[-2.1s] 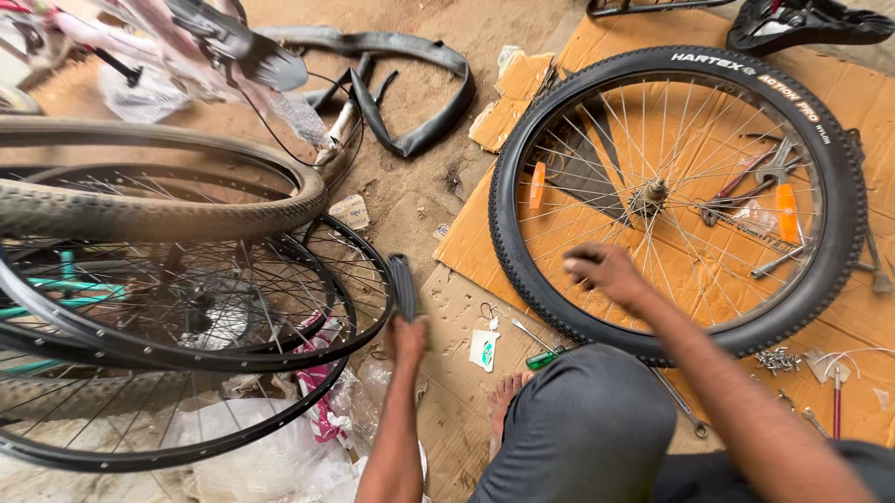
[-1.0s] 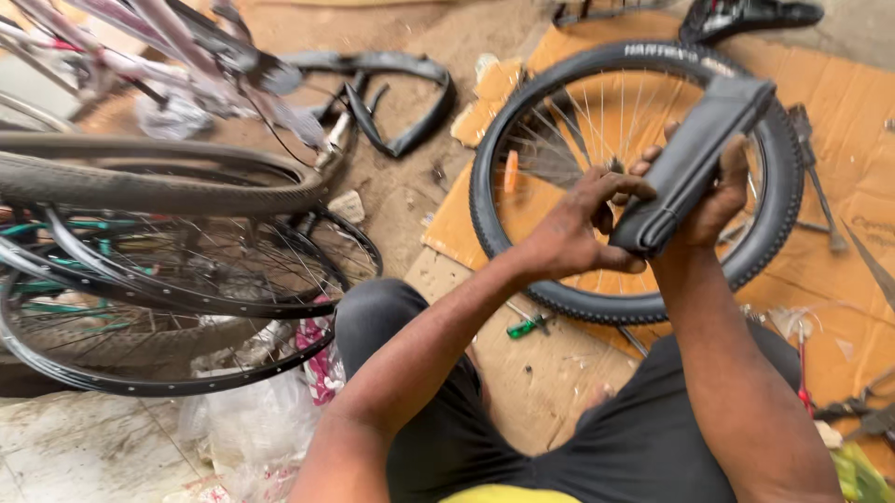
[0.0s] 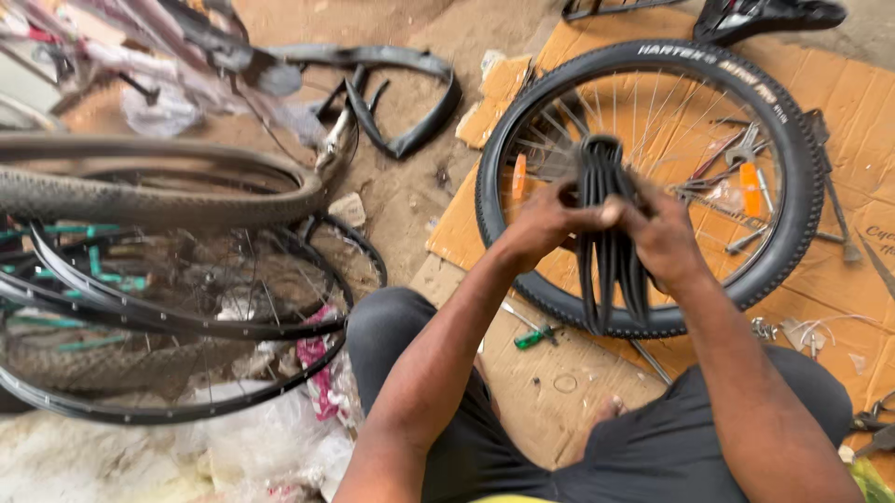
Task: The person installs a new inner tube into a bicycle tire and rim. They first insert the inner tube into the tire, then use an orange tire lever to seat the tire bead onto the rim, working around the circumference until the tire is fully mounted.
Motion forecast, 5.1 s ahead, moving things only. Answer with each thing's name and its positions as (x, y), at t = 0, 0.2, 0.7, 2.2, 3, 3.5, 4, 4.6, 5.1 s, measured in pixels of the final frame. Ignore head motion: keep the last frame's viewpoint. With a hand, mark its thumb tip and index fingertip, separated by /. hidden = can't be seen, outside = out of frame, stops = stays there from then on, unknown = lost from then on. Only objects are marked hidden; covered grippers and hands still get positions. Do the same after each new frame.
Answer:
new black inner tube: (607, 224) (619, 235) (621, 197) (538, 179) (565, 187) (539, 179) stops
left hand: (609, 207)/(591, 188) (605, 221)/(596, 178) (576, 230)/(561, 175) (607, 202)/(576, 177) (622, 213)/(562, 223) (612, 196)/(555, 227) (594, 170)/(561, 215) (604, 177)/(562, 218) (599, 176)/(566, 223)
right hand: (610, 204)/(616, 170) (614, 239)/(617, 185) (703, 242)/(695, 219) (581, 227)/(581, 216) (576, 248)/(590, 231) (585, 226)/(596, 226) (584, 221)/(598, 220) (605, 195)/(599, 212) (592, 214)/(596, 206)

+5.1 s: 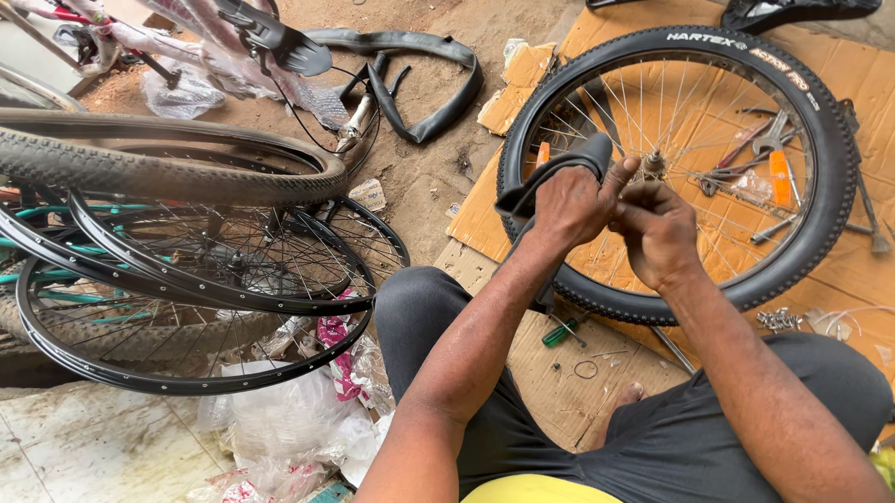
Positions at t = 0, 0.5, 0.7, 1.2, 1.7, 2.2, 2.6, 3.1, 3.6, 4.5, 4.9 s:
new black inner tube: (568, 165) (568, 165) (574, 164) (574, 162) (574, 162) (575, 161) (580, 162) (597, 191) (645, 225) (702, 261) (834, 288)
left hand: (634, 165)/(594, 213) (640, 174)/(589, 216) (642, 176)/(589, 215) (645, 180)/(590, 214) (647, 180)/(590, 215) (643, 182)/(589, 216) (645, 182)/(589, 216) (590, 135)/(629, 159) (694, 123)/(705, 207) (670, 239)/(712, 193) (626, 134)/(646, 116)
right hand: (622, 205)/(627, 197) (623, 194)/(617, 208) (627, 189)/(617, 204) (622, 195)/(620, 207) (629, 191)/(622, 203) (628, 197)/(625, 204) (630, 196)/(624, 197) (690, 176)/(654, 196) (719, 223)/(705, 135) (746, 326)/(762, 333) (799, 269)/(799, 271)

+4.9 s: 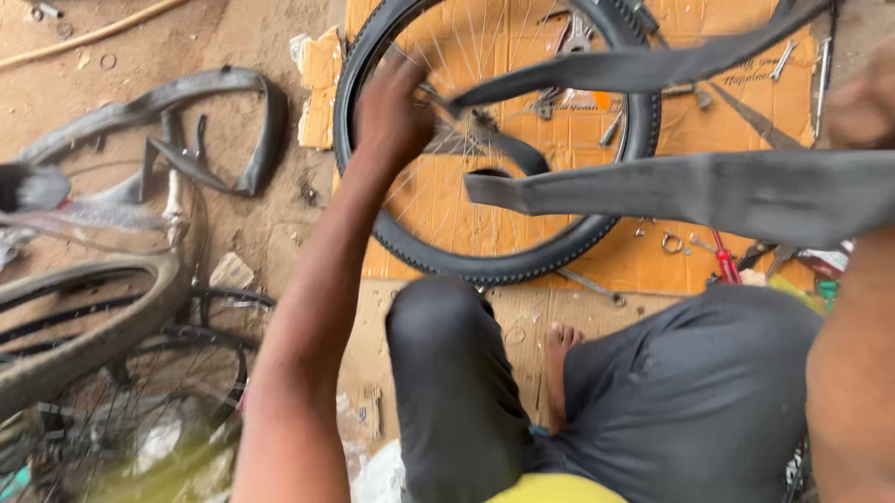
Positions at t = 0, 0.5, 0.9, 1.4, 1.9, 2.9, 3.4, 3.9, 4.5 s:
new black inner tube: (657, 175) (649, 155) (505, 37) (508, 153) (470, 186) (502, 187) (527, 189) (537, 196) (545, 202)
bicycle wheel with black Hartex tire: (498, 119) (493, 130) (497, 122) (502, 112) (502, 126) (501, 142) (491, 141) (493, 143) (503, 150)
left hand: (419, 99)/(426, 71) (388, 224)/(368, 238) (452, 271)/(452, 261) (401, 231)/(389, 240) (402, 218)/(403, 220) (390, 258)/(394, 221) (401, 226)/(407, 221) (419, 239)/(422, 233) (431, 246)/(430, 236)
right hand: (621, 173)/(626, 169) (559, 159)/(570, 145) (500, 127)/(509, 100) (440, 213)/(442, 198) (495, 229)/(487, 222) (439, 233)/(430, 217) (447, 230)/(434, 222) (464, 248)/(456, 245) (446, 233)/(463, 238)

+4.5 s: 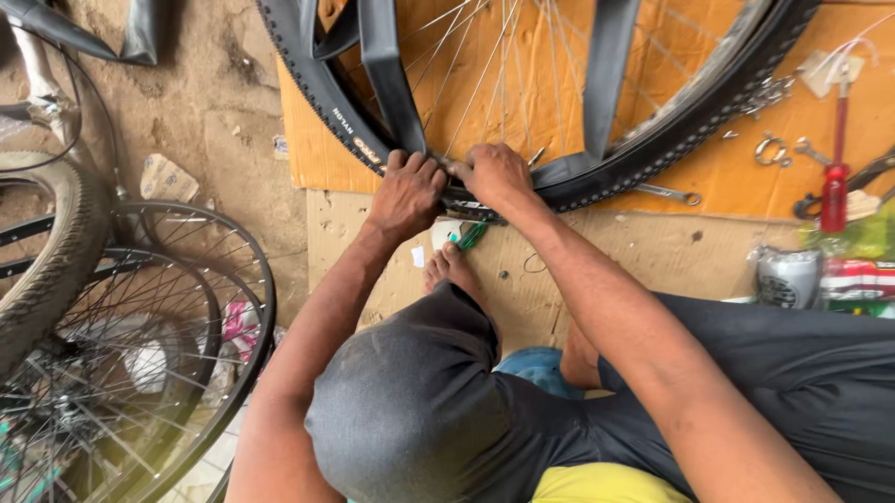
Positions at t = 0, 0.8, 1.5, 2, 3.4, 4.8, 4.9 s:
new black inner tube: (594, 119) (591, 125) (589, 132) (595, 140) (590, 140) stops
bicycle wheel with black Hartex tire: (531, 31) (529, 36) (516, 43) (508, 77) (513, 50) (513, 49) (521, 48)
left hand: (440, 194)/(439, 182) (450, 214)/(443, 191) (454, 207)/(441, 200) (463, 219)/(456, 194) (467, 217)/(456, 201) stops
right hand: (455, 168)/(476, 170) (466, 183)/(479, 179) (490, 224)/(485, 208) (492, 184)/(493, 180) (488, 218)/(485, 202) (492, 218)/(474, 204) (491, 222)/(474, 205)

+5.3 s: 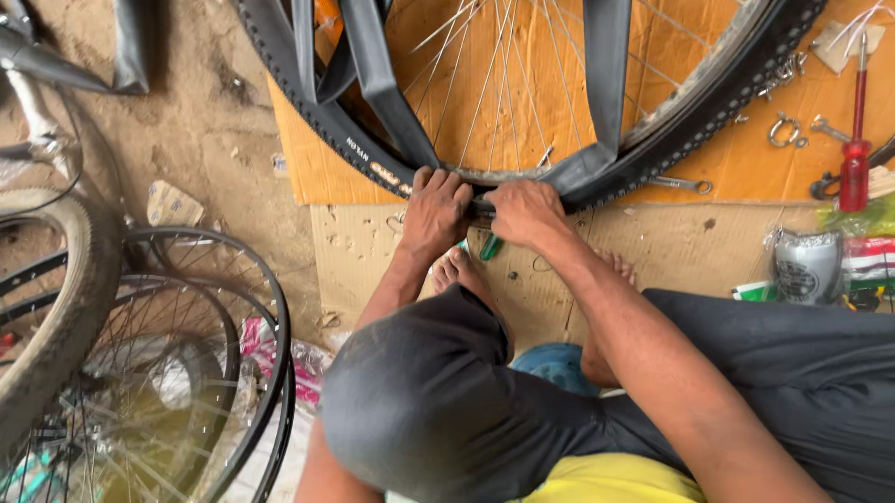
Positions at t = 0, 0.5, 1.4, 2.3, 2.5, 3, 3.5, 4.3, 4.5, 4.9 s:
left hand: (471, 214)/(465, 200) (465, 203)/(467, 185) (467, 209)/(467, 202) (473, 203)/(473, 197) (470, 203)/(469, 195) (462, 196)/(469, 175) (461, 194)/(466, 160) (459, 200)/(466, 176) (458, 202)/(462, 192) (461, 200)/(465, 191)
right hand: (502, 215)/(497, 210) (501, 220)/(491, 207) (499, 221)/(481, 202) (502, 226)/(493, 213) (502, 221)/(494, 214) (498, 212)/(490, 204) (505, 214)/(493, 205) (504, 214)/(490, 200) (502, 215)/(490, 202) (491, 190)/(485, 181)

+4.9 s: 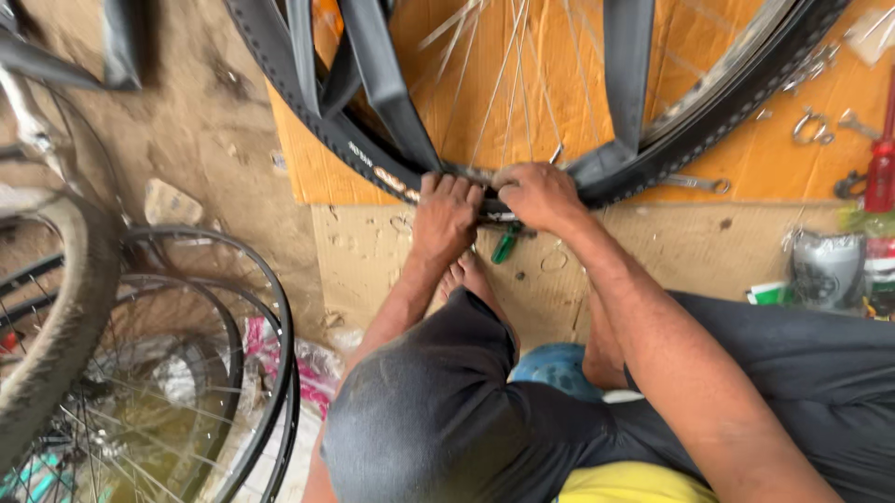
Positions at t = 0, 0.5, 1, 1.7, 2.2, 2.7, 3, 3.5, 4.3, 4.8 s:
new black inner tube: (625, 117) (621, 109) (621, 106) (627, 110) (624, 113) (615, 112) (621, 106) (600, 106) (542, 84) (534, 109)
bicycle wheel with black Hartex tire: (531, 28) (531, 29) (532, 30) (534, 17) (537, 26) (531, 27) (532, 28) (498, 29) (500, 30) (513, 47)
left hand: (468, 202)/(472, 193) (468, 204)/(472, 202) (468, 203)/(468, 202) (469, 197)/(469, 188) (468, 206)/(466, 197) (471, 207)/(466, 195) (471, 194)/(470, 182) (460, 212)/(459, 194) (434, 188)/(401, 178) (428, 181)/(405, 171)
right hand: (499, 191)/(492, 181) (499, 172)/(486, 160) (494, 163)/(493, 159) (503, 222)/(508, 207) (503, 223)/(504, 210) (497, 230)/(500, 206) (497, 217)/(500, 196) (483, 183)/(492, 187) (506, 110)/(511, 123) (452, 151)/(492, 139)

